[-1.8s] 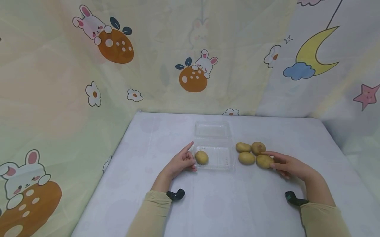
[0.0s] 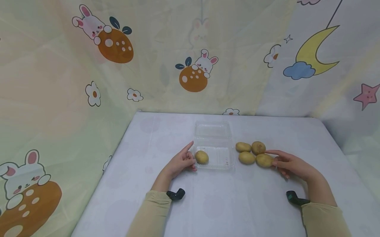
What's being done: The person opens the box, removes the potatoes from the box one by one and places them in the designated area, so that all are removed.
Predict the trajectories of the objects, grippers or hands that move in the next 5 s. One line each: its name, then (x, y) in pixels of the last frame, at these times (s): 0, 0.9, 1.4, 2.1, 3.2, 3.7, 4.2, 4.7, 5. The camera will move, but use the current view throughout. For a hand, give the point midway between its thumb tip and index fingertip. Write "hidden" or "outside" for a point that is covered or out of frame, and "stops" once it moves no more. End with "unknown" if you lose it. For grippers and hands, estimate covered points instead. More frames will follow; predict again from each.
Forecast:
right hand: (272, 159) (273, 159) (273, 160) (274, 158) (256, 146) (234, 144) (218, 144) (211, 147) (209, 148)

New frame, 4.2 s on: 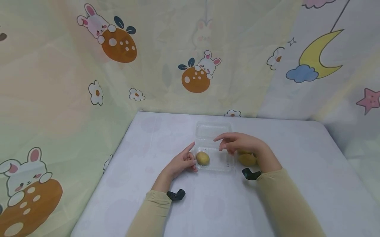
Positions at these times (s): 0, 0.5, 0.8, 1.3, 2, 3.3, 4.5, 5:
small yellow potato: (203, 159) (203, 159) (203, 159) (203, 159) (203, 158) (204, 157) (233, 144) (257, 145)
right hand: (220, 145) (213, 148) (210, 149) (206, 154) (203, 157) (204, 155) (235, 144) (259, 145)

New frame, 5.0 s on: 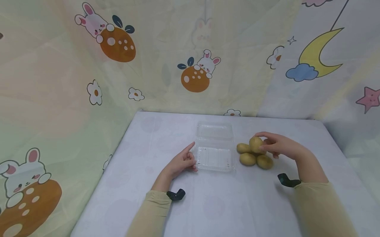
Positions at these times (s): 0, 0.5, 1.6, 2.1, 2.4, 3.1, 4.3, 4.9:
small yellow potato: (256, 145) (276, 152) stops
right hand: (259, 144) (279, 151) stops

